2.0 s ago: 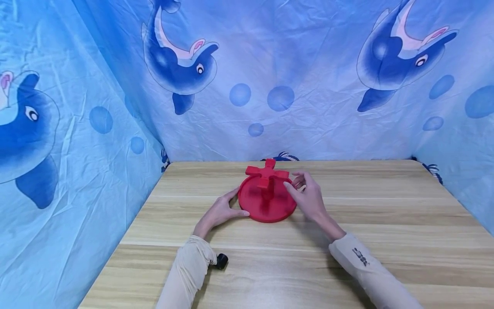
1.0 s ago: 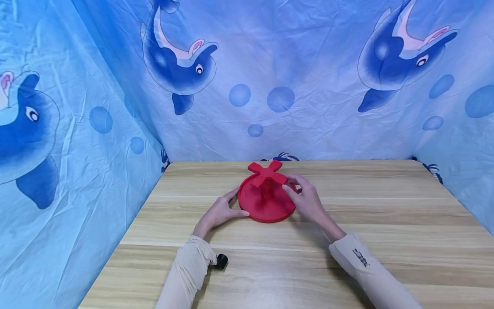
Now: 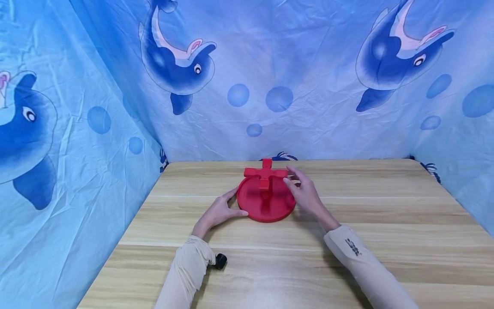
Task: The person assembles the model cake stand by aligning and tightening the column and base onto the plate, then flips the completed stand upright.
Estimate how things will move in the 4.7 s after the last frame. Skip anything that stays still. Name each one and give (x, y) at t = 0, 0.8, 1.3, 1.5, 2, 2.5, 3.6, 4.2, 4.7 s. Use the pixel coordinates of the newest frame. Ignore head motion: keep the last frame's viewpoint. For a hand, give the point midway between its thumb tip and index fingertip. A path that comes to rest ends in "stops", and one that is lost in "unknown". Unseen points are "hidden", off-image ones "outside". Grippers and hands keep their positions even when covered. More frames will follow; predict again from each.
right hand: (282, 174) (280, 183) (284, 175) (282, 174) (280, 178) (276, 186) (281, 176) (278, 184) (277, 184)

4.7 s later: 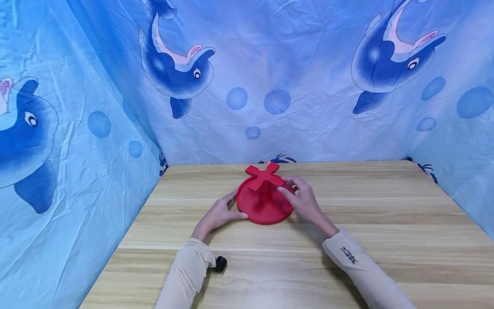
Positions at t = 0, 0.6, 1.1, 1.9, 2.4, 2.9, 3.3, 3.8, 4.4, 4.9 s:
red round cake stand plate: (265, 203) (265, 202) (265, 202) (265, 202) (267, 201) (274, 188) (280, 181) (282, 191) (282, 187) (283, 185)
red cross-shaped base with column: (264, 176) (264, 175) (265, 176) (264, 175) (266, 172) (273, 157) (278, 155) hidden hidden hidden
left hand: (240, 202) (239, 202) (237, 203) (238, 201) (239, 201) (243, 186) (246, 185) (249, 183) (248, 179) (247, 179)
right hand: (276, 186) (275, 186) (287, 193) (287, 200) (288, 199) (300, 184) (303, 176) (306, 182) (308, 178) (309, 179)

